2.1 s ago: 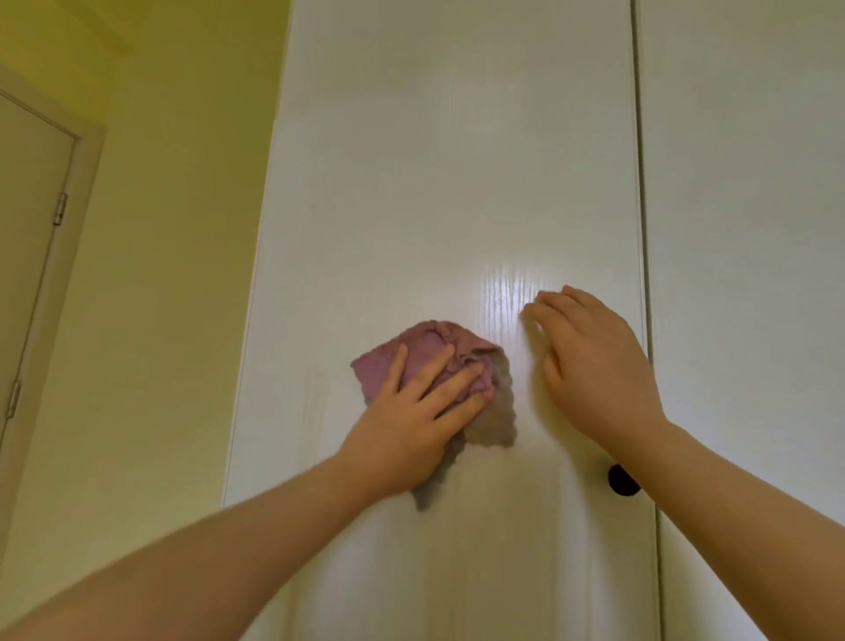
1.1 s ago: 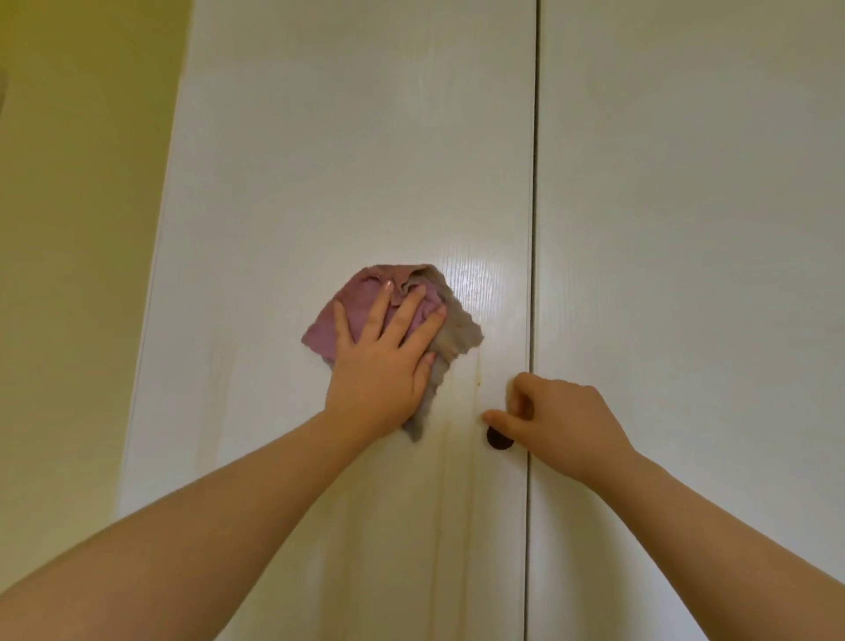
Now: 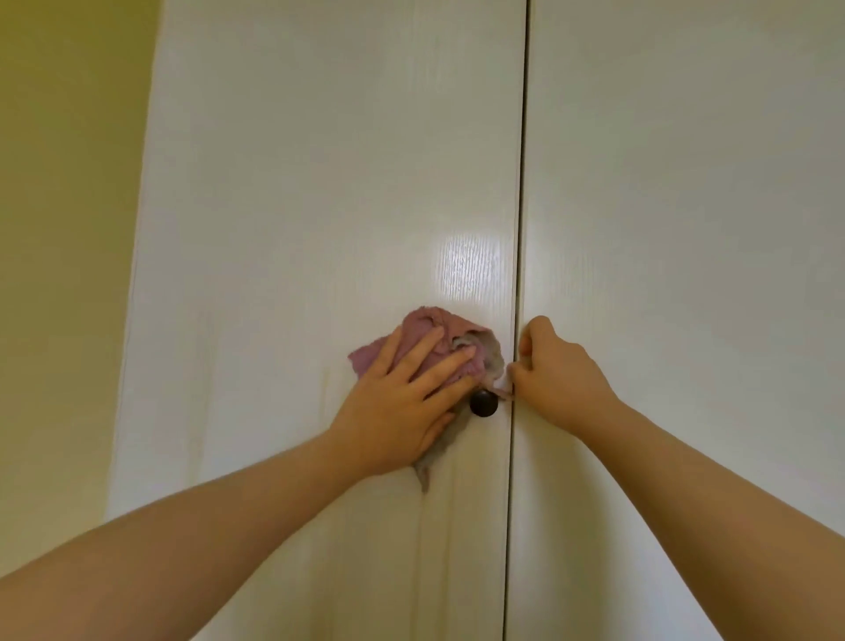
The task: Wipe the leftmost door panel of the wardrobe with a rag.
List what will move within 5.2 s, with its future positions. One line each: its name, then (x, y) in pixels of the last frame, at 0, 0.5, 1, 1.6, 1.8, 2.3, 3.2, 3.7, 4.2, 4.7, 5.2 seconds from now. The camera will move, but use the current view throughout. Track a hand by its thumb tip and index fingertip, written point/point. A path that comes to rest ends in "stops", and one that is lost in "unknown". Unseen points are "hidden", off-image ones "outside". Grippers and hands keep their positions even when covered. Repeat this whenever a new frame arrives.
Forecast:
pink and grey rag: (433, 370) (418, 357) (405, 358) (429, 488) (383, 402) (325, 401) (203, 362) (167, 337) (172, 384) (202, 462) (284, 468)
left hand: (454, 396)/(470, 361) (436, 390)/(441, 342) (429, 383)/(423, 330) (444, 531)/(464, 469) (407, 435)/(409, 377) (351, 437)/(354, 379) (212, 394)/(229, 339) (192, 363)/(195, 310) (203, 414)/(200, 361) (232, 489)/(232, 429) (298, 514)/(318, 454)
right hand: (513, 356)/(523, 351) (517, 362)/(521, 358) (507, 363)/(515, 374) (491, 377)/(509, 389) (492, 377)/(507, 396) (414, 350)/(405, 324) (288, 329)/(280, 305) (321, 356)/(310, 326) (316, 374)/(309, 333) (343, 386)/(336, 339) (407, 416)/(400, 372)

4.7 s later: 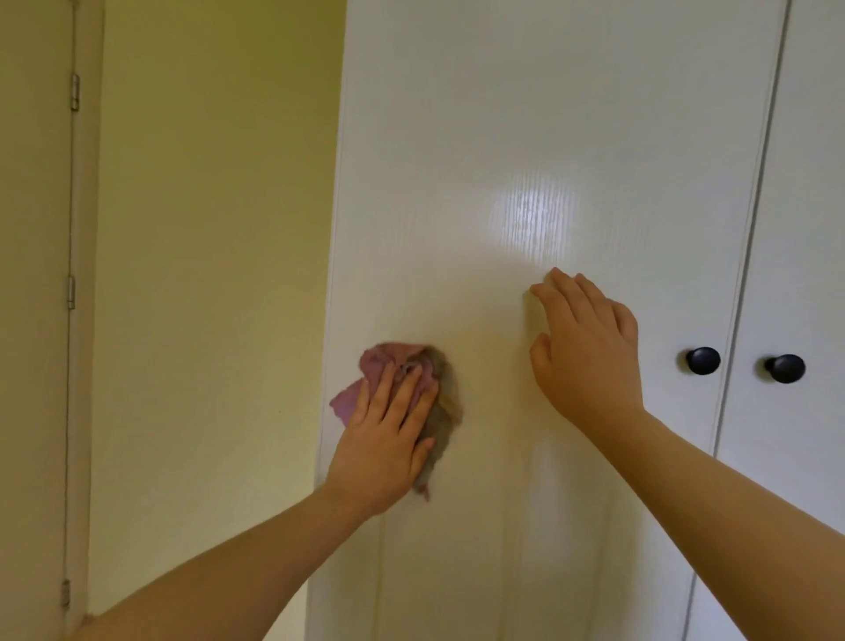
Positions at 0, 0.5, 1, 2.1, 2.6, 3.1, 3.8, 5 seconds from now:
pink and grey rag: (403, 400) (480, 412) (516, 393) (607, 418) (606, 486) (495, 478) (389, 440) (487, 458)
left hand: (430, 427)/(425, 373) (495, 454)/(515, 402) (523, 437)/(554, 393) (644, 461)/(642, 399) (635, 525)/(640, 466) (521, 517)/(529, 459) (424, 460)/(416, 401) (528, 493)/(521, 437)
right hand: (551, 338)/(541, 292) (616, 372)/(603, 328) (687, 393)/(670, 350) (767, 449)/(732, 406) (747, 473)/(710, 412) (632, 441)/(610, 384) (521, 408)/(513, 359) (645, 470)/(622, 421)

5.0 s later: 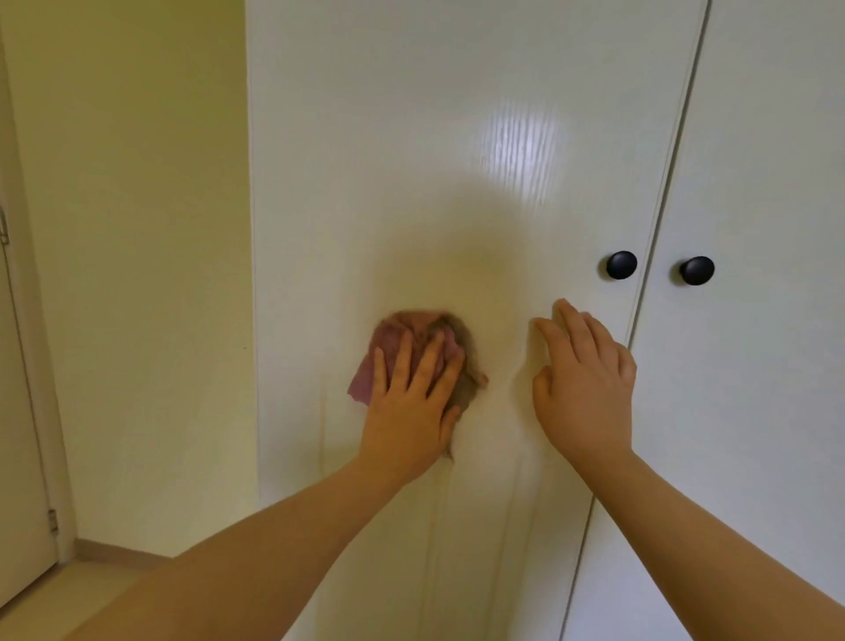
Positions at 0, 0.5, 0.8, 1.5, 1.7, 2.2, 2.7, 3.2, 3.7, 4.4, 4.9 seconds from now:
pink and grey rag: (419, 366) (478, 421) (502, 360) (504, 482) (493, 390) (452, 438) (425, 453) (346, 414) (317, 395) (351, 439) (418, 416)
left hand: (455, 396)/(452, 346) (498, 457)/(518, 411) (534, 401)/(536, 347) (501, 515)/(534, 477) (515, 438)/(522, 380) (474, 474)/(488, 427) (427, 484)/(463, 445) (358, 437)/(364, 388) (337, 418)/(346, 371) (387, 487)/(388, 430) (445, 458)/(453, 404)
right hand: (556, 366)/(544, 325) (617, 406)/(603, 356) (622, 436)/(613, 363) (638, 422)/(635, 347) (618, 417)/(629, 342) (571, 435)/(560, 380) (538, 428)/(533, 370) (460, 415)/(460, 356) (443, 407)/(452, 348) (466, 419)/(470, 359) (535, 443)/(535, 404)

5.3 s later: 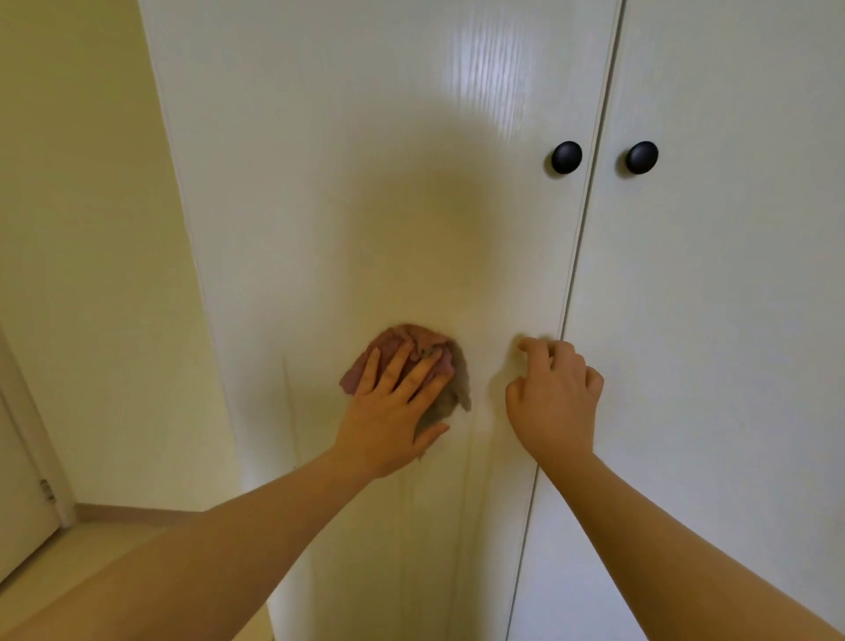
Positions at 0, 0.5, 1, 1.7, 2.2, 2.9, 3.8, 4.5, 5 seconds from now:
pink and grey rag: (411, 374) (468, 368) (472, 384) (369, 365) (288, 400) (284, 394) (395, 427) (432, 425) (460, 426)
left hand: (449, 412)/(443, 361) (503, 413)/(490, 358) (496, 426)/(492, 366) (407, 395)/(384, 342) (323, 430)/(311, 372) (322, 418)/(302, 367) (405, 482)/(423, 424) (431, 458)/(448, 416) (432, 442)/(431, 391)
right hand: (526, 386)/(525, 348) (547, 373)/(546, 342) (537, 402)/(533, 368) (445, 397)/(444, 366) (381, 369)/(375, 345) (354, 392)/(350, 369) (478, 411)/(478, 378) (445, 412)/(438, 420) (450, 409)/(467, 398)

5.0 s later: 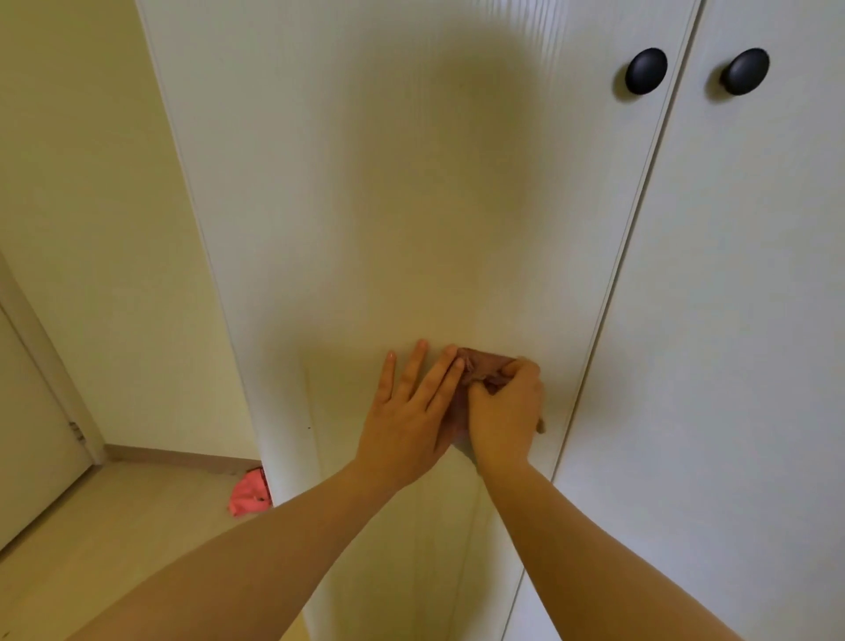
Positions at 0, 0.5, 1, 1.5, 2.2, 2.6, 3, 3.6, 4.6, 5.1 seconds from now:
pink and grey rag: (485, 394) (509, 434) (500, 407) (397, 396) (335, 388) (319, 387) (360, 406) (458, 399) (514, 440) (518, 421)
left hand: (454, 409)/(455, 355) (455, 405)/(469, 360) (434, 415)/(455, 369) (299, 415)/(288, 352) (271, 412)/(225, 344) (269, 407)/(231, 345) (301, 436)/(266, 351) (388, 417)/(390, 388) (429, 411)/(426, 402) (425, 414)/(420, 413)
right hand: (475, 376)/(494, 364) (518, 421)/(513, 412) (487, 387)/(506, 380) (366, 385)/(371, 381) (306, 419)/(292, 385) (292, 417)/(274, 375) (342, 480)/(328, 433) (435, 396)/(434, 384) (500, 446)/(493, 433) (498, 421)/(487, 411)

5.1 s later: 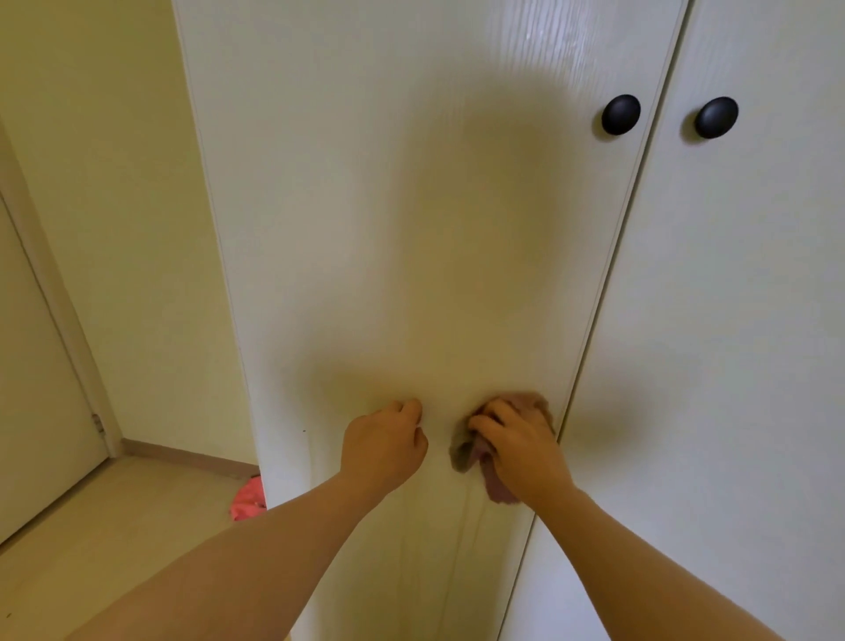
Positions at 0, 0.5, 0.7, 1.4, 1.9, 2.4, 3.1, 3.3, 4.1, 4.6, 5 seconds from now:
pink and grey rag: (502, 440) (497, 426) (490, 392) (516, 411) (531, 411) (537, 391) (532, 398) (529, 395) (494, 475) (510, 461) (476, 434)
left hand: (413, 427)/(407, 425) (394, 417)/(398, 405) (408, 427)/(410, 416) (423, 406)/(420, 392) (430, 421)/(433, 402) (415, 429)/(422, 420) (442, 454)/(437, 416) (440, 459)/(426, 414) (420, 483)/(409, 442) (416, 480)/(392, 429) (392, 471)/(375, 429)
right hand: (482, 439)/(473, 428) (472, 428)/(468, 418) (482, 381)/(473, 367) (502, 418)/(503, 398) (497, 420)/(514, 400) (511, 384)/(509, 380) (500, 379)/(500, 344) (488, 385)/(497, 339) (470, 479)/(451, 454) (480, 474)/(473, 437) (448, 444)/(451, 421)

